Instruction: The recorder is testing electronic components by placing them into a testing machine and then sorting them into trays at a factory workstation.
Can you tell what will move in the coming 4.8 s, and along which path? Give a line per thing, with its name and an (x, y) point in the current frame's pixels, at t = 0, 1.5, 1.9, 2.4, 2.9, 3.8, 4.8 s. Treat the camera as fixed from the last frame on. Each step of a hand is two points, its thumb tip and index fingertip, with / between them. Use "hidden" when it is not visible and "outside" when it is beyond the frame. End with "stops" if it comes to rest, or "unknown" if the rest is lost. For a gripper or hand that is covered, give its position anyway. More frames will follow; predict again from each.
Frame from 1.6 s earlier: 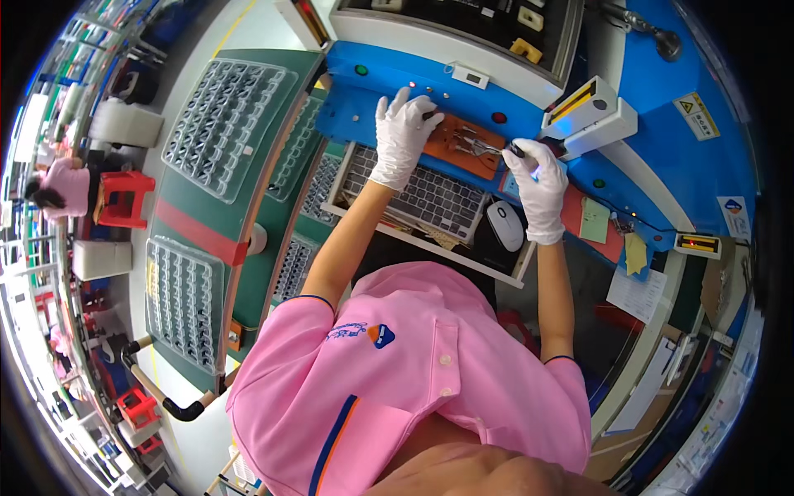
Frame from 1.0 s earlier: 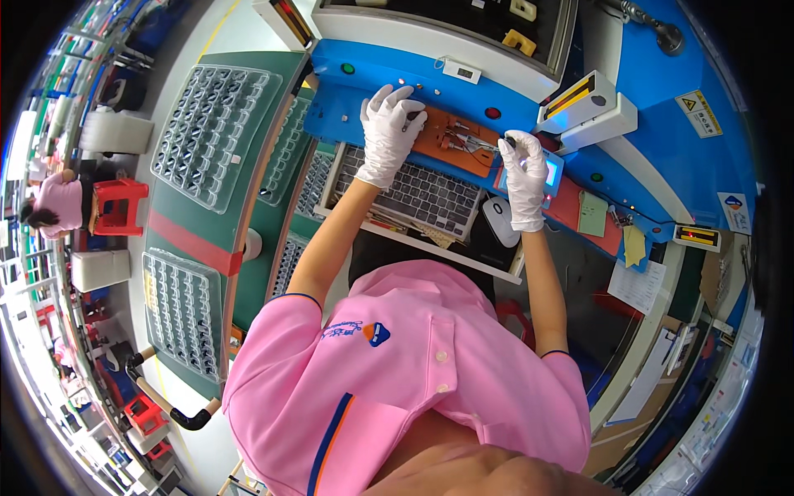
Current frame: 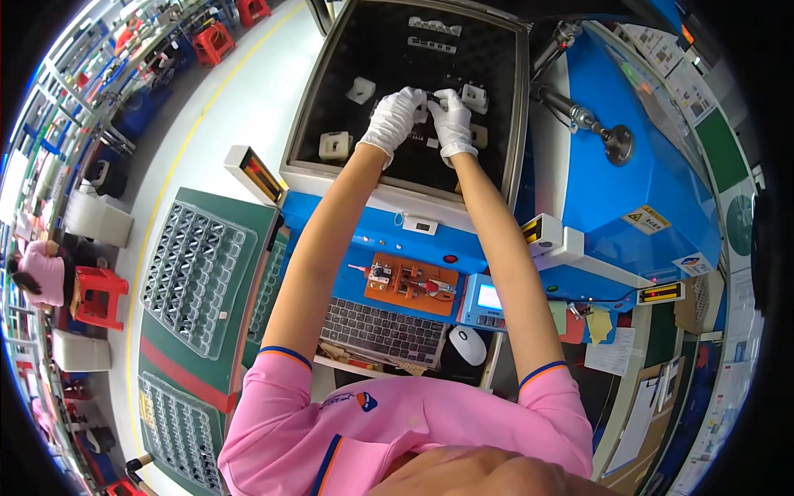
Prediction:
small black earbud: (432, 98) (417, 120) hidden hidden hidden hidden hidden
small black earbud: (381, 272) (381, 272) (407, 275) (439, 279) (470, 282) hidden hidden
small black earbud: hidden hidden (358, 275) (372, 274) (386, 273) (381, 266) (381, 266)
red-handled toggle clamp lever: (443, 289) hidden hidden (465, 289) (461, 286) (444, 281) (444, 281)
left hand: (422, 103)/(428, 104) (369, 283)/(371, 269) (364, 281)/(363, 266) (387, 265)/(388, 254) (391, 273)/(396, 255) (634, 222)/(637, 201) (545, 304)/(554, 297)
right hand: (427, 101)/(435, 95) (439, 287)/(434, 278) (387, 266)/(381, 256) (470, 282)/(469, 270) (468, 286)/(467, 275) (622, 178)/(625, 170) (620, 182)/(622, 165)

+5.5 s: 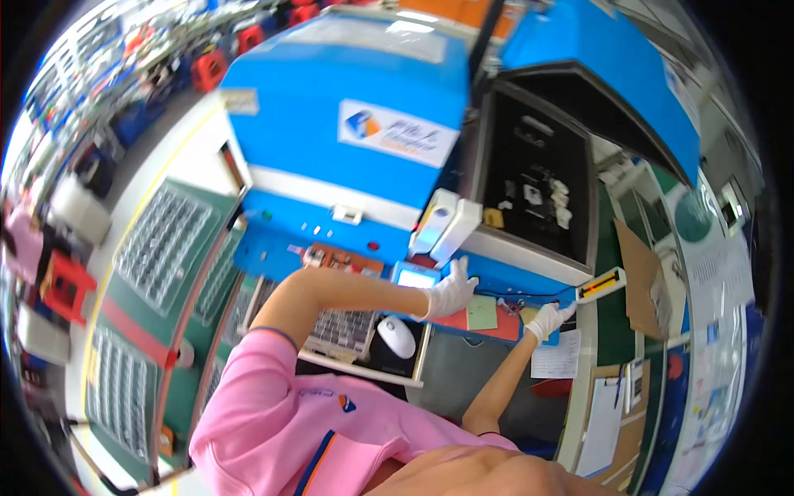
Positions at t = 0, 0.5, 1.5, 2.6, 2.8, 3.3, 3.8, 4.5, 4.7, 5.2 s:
small black earbud: (359, 131) (359, 131) (359, 131) (359, 131) (359, 131) (359, 131) (359, 131) (359, 131) (359, 131) (345, 157)
small black earbud: (316, 255) (316, 255) (316, 255) hidden hidden hidden hidden (343, 274) (350, 228) (368, 121)
red-handled toggle clamp lever: hidden hidden hidden hidden hidden (383, 273) hidden hidden hidden (363, 271)
left hand: (456, 289)/(461, 280) (191, 235)/(187, 234) (90, 410)/(93, 413) (87, 341)/(85, 332) (224, 300)/(223, 294) (324, 256)/(326, 244) (314, 250)/(316, 230) (180, 408)/(188, 423) (107, 374)/(108, 391) (347, 124)/(357, 110)
right hand: (550, 310)/(567, 305) (376, 291)/(366, 258) (364, 272)/(358, 239) (327, 251)/(317, 236) (316, 260)/(310, 248) (393, 275)/(386, 263) (346, 266)/(340, 255) (338, 279)/(334, 267) (337, 257)/(331, 244) (367, 124)/(368, 115)

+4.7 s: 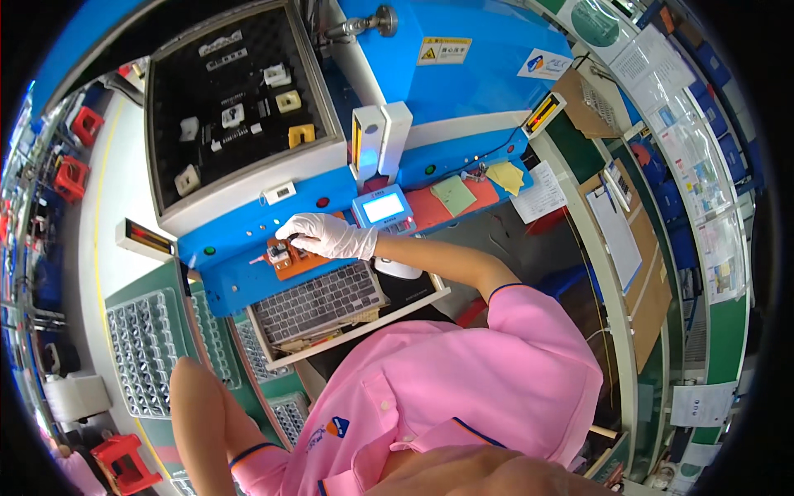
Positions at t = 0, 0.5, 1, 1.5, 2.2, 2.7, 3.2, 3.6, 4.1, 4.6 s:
small black earbud: (233, 115) (233, 149) (235, 183) (239, 218) hidden hidden hidden hidden hidden hidden
small black earbud: (284, 210) (231, 106) (246, 101) (238, 110) (226, 125) (226, 125) hidden hidden hidden hidden
left hand: outside (214, 122)/(215, 103) (231, 118)/(235, 108) (248, 222)/(245, 209) (248, 244)/(247, 235) (130, 330)/(133, 333) (143, 332)/(142, 338) (144, 331)/(142, 338) (140, 336)/(137, 340) (143, 340)/(132, 340)
right hand: (294, 243)/(280, 237) (231, 109)/(227, 101) (245, 107)/(243, 99) (239, 119)/(231, 107) (318, 201)/(318, 193) (321, 234)/(312, 227) (323, 220)/(321, 218) (321, 222)/(317, 219) (321, 223)/(319, 219) (318, 222)/(309, 216)

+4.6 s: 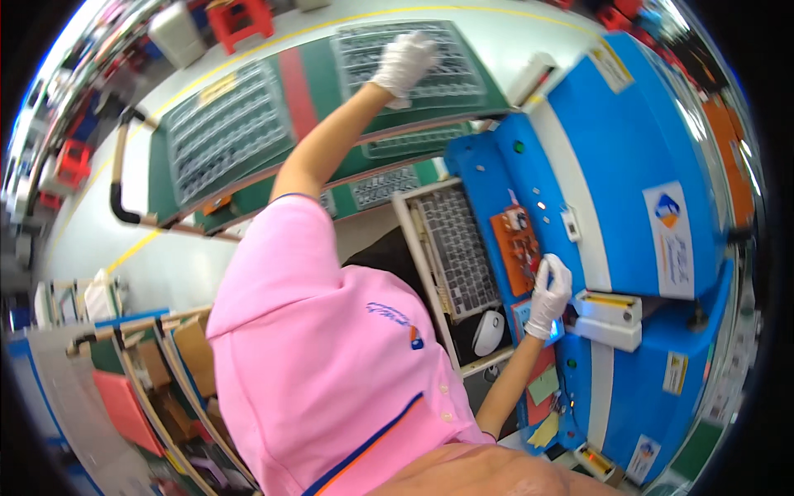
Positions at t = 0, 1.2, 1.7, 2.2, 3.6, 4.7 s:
small black earbud: hidden hidden hidden (543, 283) hidden (642, 368)
left hand: (434, 60)/(432, 48) (291, 103)/(308, 84) (523, 226)/(530, 217) (519, 219)/(527, 215) (658, 371)/(665, 369) (542, 360)/(546, 356)
right hand: (544, 264)/(551, 255) (518, 220)/(520, 209) (545, 278)/(554, 266) (538, 282)/(549, 272) (639, 365)/(645, 361) (566, 438)/(571, 451)

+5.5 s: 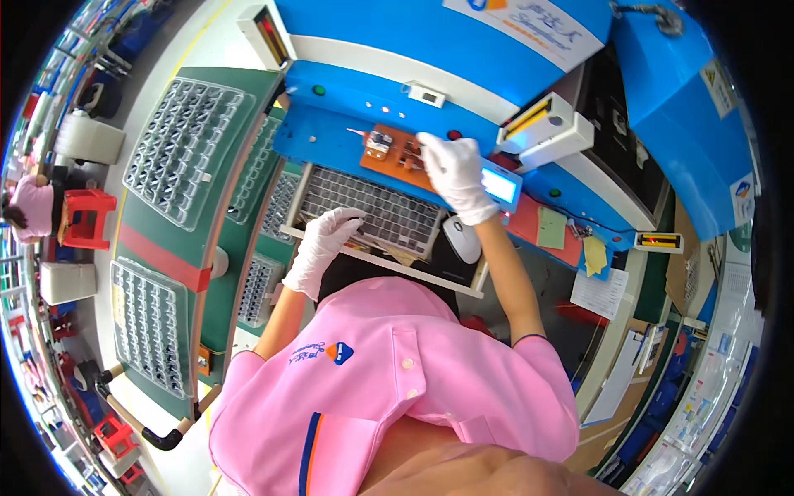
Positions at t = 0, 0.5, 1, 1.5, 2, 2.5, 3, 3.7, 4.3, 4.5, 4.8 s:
small black earbud: hidden (349, 157) (364, 149) (378, 141) stops
small black earbud: (378, 141) (422, 141) (474, 143) (417, 154) (475, 34) outside outside (429, 2) (429, 2) hidden hidden
red-handled toggle clamp lever: hidden hidden (463, 166) (452, 166) (442, 167) stops
left hand: (359, 224)/(365, 215) (356, 163)/(352, 146) (382, 141)/(384, 127) (383, 142)/(387, 127) (421, 22)/(416, 6) (443, 9)/(442, 7) (396, 80)/(396, 64) (373, 94)/(375, 90) (192, 116)/(190, 116) (194, 130)/(185, 128) (190, 129)/(181, 135)
right hand: (426, 155)/(421, 139) (374, 145)/(366, 132) (467, 146)/(470, 130) (409, 155)/(405, 142) (466, 32)/(465, 20) (453, 1)/outside (428, 4)/outside (453, 138)/(462, 123) (430, 165)/(421, 144) (432, 157)/(426, 137) (432, 158)/(424, 137)

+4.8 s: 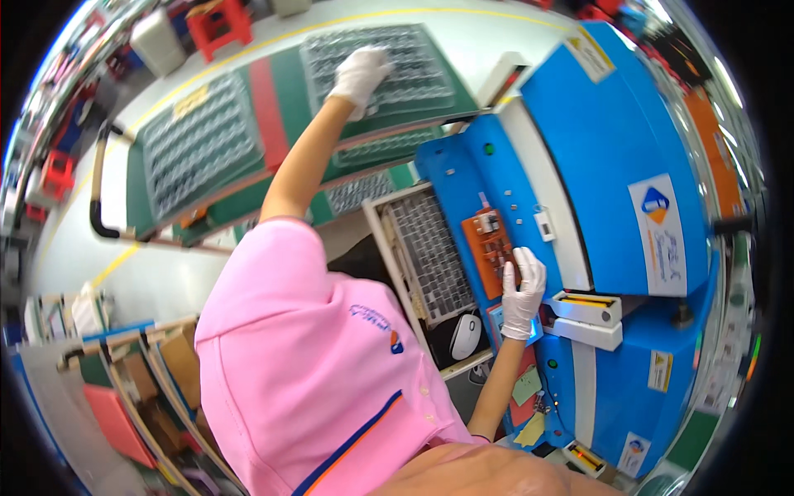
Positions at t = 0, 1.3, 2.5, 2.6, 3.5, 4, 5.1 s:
small black earbud: (488, 221) hidden (535, 299) (536, 299) (529, 296) hidden hidden
left hand: (393, 68)/(382, 64) (415, 153)/(428, 138) (472, 234)/(487, 234) (471, 237)/(484, 238) (475, 282)/(484, 286) (595, 391)/(615, 386) (629, 378)/(641, 373)
right hand: (507, 268)/(517, 251) (492, 227)/(495, 214) (531, 301)/(542, 292) (533, 303)/(543, 295) (524, 303)/(535, 293) (604, 413)/(610, 412) (623, 352)/(631, 343)

